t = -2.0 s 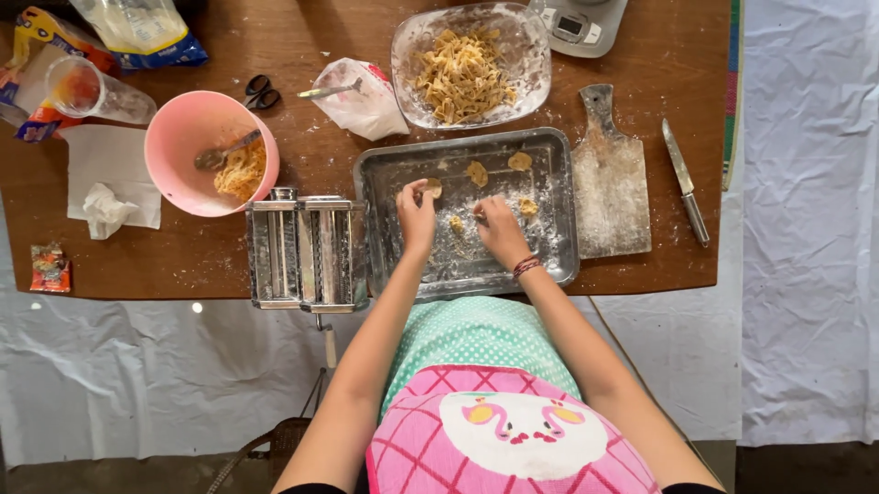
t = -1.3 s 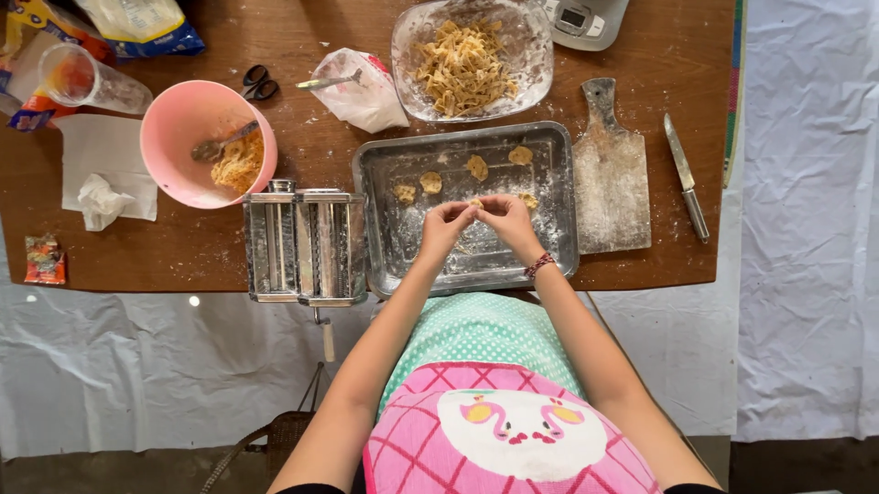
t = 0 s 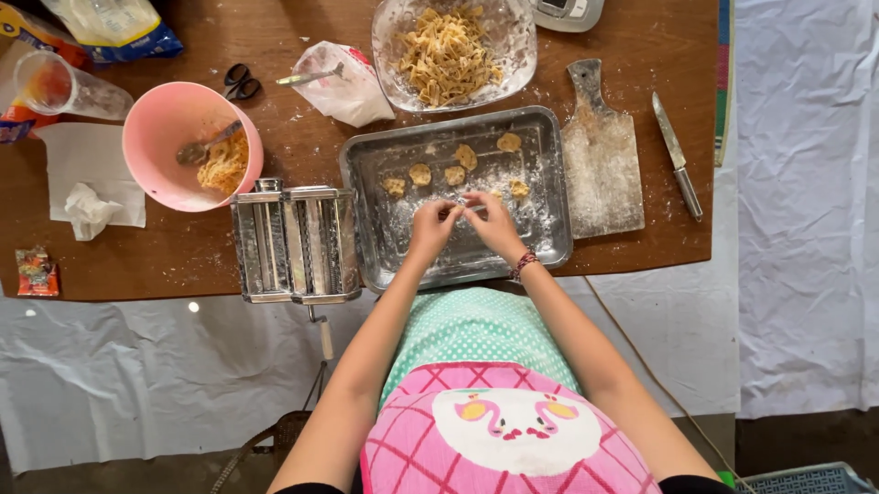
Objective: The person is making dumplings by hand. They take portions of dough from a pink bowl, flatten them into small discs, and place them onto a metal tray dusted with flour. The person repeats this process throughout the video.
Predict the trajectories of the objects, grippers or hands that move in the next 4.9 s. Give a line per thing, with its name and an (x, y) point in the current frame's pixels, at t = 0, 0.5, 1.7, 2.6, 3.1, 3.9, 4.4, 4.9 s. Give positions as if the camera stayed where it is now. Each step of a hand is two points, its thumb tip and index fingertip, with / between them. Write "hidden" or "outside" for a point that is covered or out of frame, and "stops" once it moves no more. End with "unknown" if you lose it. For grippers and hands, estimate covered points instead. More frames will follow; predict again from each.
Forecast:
small dough disc: (460, 204) (466, 202) (464, 195) (477, 173) (504, 160) stops
pale dough disc: (518, 188) (518, 188) (518, 188) (516, 186) (515, 185) (484, 198) (480, 199) (527, 188)
left hand: (465, 210)/(460, 205) (480, 206)/(465, 193) (474, 200)/(461, 183) (443, 198)/(453, 201) (437, 199)/(449, 200) (478, 192)/(480, 188) (480, 202)/(483, 198) (456, 202)/(463, 197)
right hand: (461, 212)/(460, 195) (463, 203)/(467, 199) (471, 188)/(467, 193) (480, 172)/(480, 164) (510, 199)/(516, 186) (473, 202)/(478, 199) (477, 200)/(481, 196) (527, 197)/(530, 180)

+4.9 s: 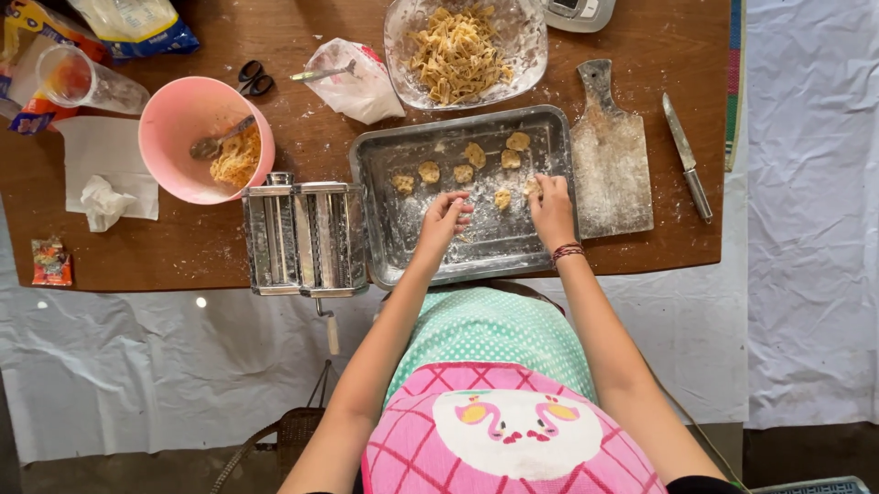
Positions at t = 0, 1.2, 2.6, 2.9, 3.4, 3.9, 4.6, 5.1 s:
pale dough disc: (532, 187) (417, 197) stops
small dough piece: (501, 199) (498, 197) (475, 195) (466, 191) (468, 205) (475, 195) (448, 192) (450, 195)
left hand: (460, 198)/(467, 194) (407, 202)/(407, 198) (475, 192)/(475, 191) (469, 195)/(467, 190) (474, 198)/(474, 199) (427, 198)/(436, 198) (344, 178)/(360, 180) (269, 161)/(237, 164)
right hand: (531, 196)/(534, 178) (495, 207)/(500, 191) (487, 181)/(482, 183) (471, 199)/(473, 188) (465, 204)/(469, 195) (483, 205)/(482, 190) (456, 187)/(455, 174) (263, 160)/(236, 150)

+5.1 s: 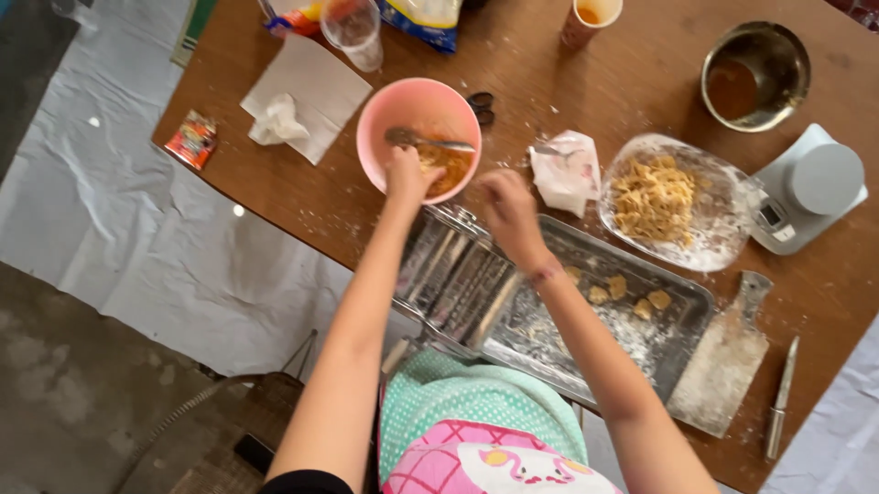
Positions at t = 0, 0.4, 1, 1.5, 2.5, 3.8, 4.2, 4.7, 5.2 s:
yellow dough lump: hidden hidden (412, 164) (401, 169) (479, 216) (683, 359) (657, 341) (631, 331) (645, 342)
small dough piece: hidden hidden hidden hidden hidden hidden (698, 349) (651, 350) hidden
left hand: (443, 172)/(414, 155) (414, 167)/(415, 159) (408, 168)/(411, 167) (404, 176)/(403, 172) (486, 198)/(490, 193) (687, 377)/(693, 355) (663, 361)/(664, 340) (630, 325)/(626, 317) (644, 335)/(641, 322)
right hand: (484, 198)/(475, 181) (420, 188)/(415, 149) (418, 176)/(419, 161) (418, 173)/(417, 162) (479, 225)/(485, 204) (700, 356)/(695, 349) (709, 331)/(702, 325) (638, 340)/(644, 340) (628, 345)/(649, 330)

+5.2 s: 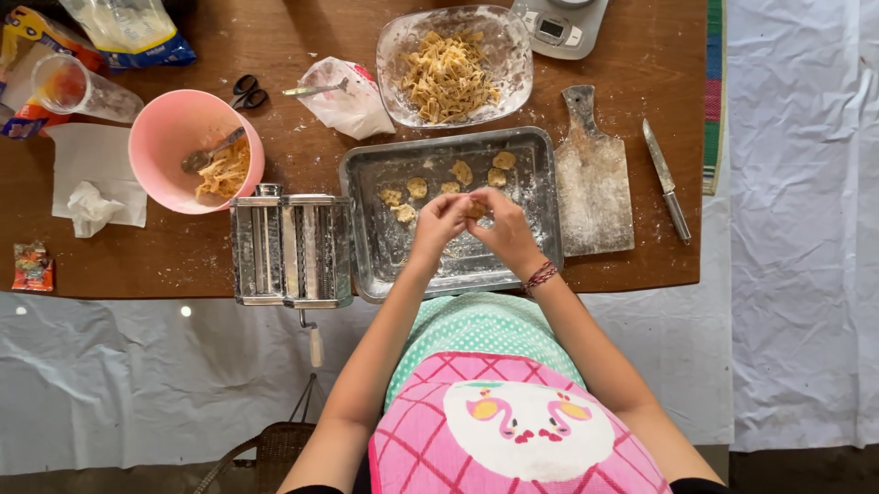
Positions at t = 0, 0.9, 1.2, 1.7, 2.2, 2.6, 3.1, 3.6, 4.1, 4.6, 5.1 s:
yellow dough lump: (475, 209) (470, 211) (450, 216) (444, 215) (444, 213) stops
small dough piece: hidden hidden (504, 222) (504, 222) (487, 201) (486, 201) (470, 210) (487, 205) (488, 212) (497, 217) (494, 227)
tiny dough piece: hidden (495, 214) (528, 184) (487, 198) (477, 190) stops
left hand: (469, 203)/(469, 194) (481, 207)/(479, 204) (447, 208)/(450, 207) (443, 218)/(444, 207) (451, 222)/(452, 201) (442, 216)/(449, 207) (456, 211)/(460, 204) (481, 206)/(483, 198) (490, 218)/(490, 209) (494, 212)/(492, 210) (461, 206)/(472, 201)
right hand: (463, 220)/(468, 196) (478, 216)/(481, 208) (520, 187)/(522, 179) (492, 203)/(492, 185) (481, 212)/(486, 191) (483, 211)/(490, 200) (477, 204)/(473, 197) (480, 204)/(481, 201) (486, 211)/(487, 200) (518, 197)/(498, 206) (492, 234)/(487, 224)

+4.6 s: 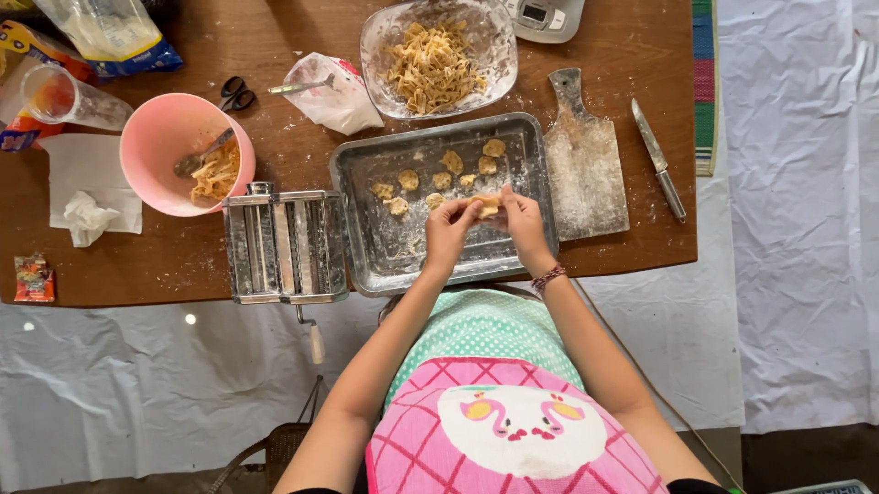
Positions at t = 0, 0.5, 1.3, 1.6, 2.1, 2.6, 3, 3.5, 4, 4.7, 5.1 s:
small dough piece: (486, 206) (484, 217) (495, 207) (476, 205) (469, 209) (468, 206) (477, 203) (471, 193) (472, 195) (472, 191) (468, 204)
left hand: (483, 202)/(481, 200) (450, 197)/(461, 192) (450, 207)/(457, 202) (459, 207)/(466, 212) (471, 205)/(473, 210) (472, 201)/(473, 198) (481, 201)/(473, 192) (470, 192)/(471, 185) stops
right hand: (506, 185)/(487, 196) (483, 224)/(478, 214) (498, 216)/(496, 200) (475, 214)/(478, 208) (459, 214)/(462, 205) (464, 212)/(466, 198) (487, 191)/(479, 192) (465, 205)/(469, 189) (472, 200)/(470, 188) (474, 198)/(480, 192) (473, 206)/(472, 199)

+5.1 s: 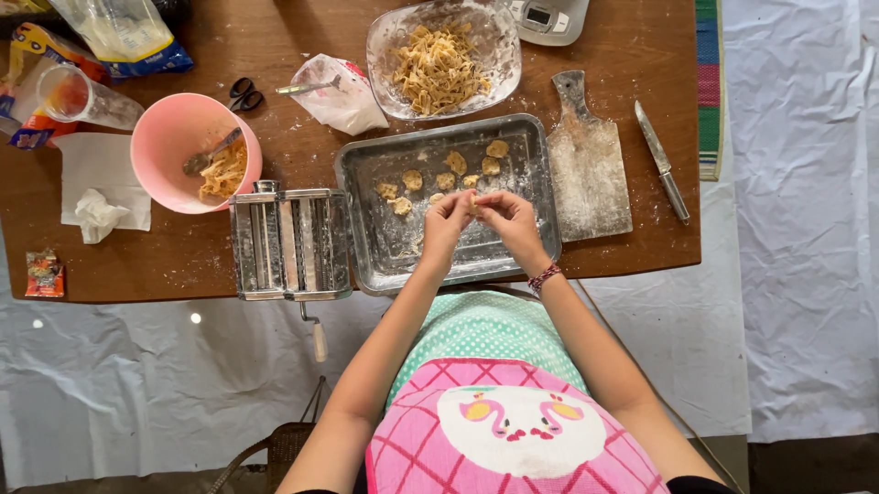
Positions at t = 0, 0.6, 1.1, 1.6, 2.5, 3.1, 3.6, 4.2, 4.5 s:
small dough piece: (471, 203) (478, 203) (482, 205) (476, 205) (483, 224) (491, 214) (499, 205) stops
tiny dough piece: (470, 180) (470, 180) (470, 180) (470, 180) (470, 180) (462, 178) (449, 204) (464, 212) (474, 187)
left hand: (470, 193)/(475, 187) (476, 193)/(477, 185) (481, 199)/(478, 200) (489, 202)/(482, 203) (440, 204)/(451, 207) (435, 198)/(450, 200) (433, 198)/(449, 200) (449, 202)/(453, 200) (479, 193)/(474, 190)
right hand: (475, 206)/(475, 199) (468, 206)/(470, 197) (479, 198)/(474, 196) (481, 203)/(480, 198) (484, 220)/(486, 215) (465, 197)/(464, 183) (464, 208)/(458, 201) (460, 216)/(463, 213) (476, 188)/(474, 185)

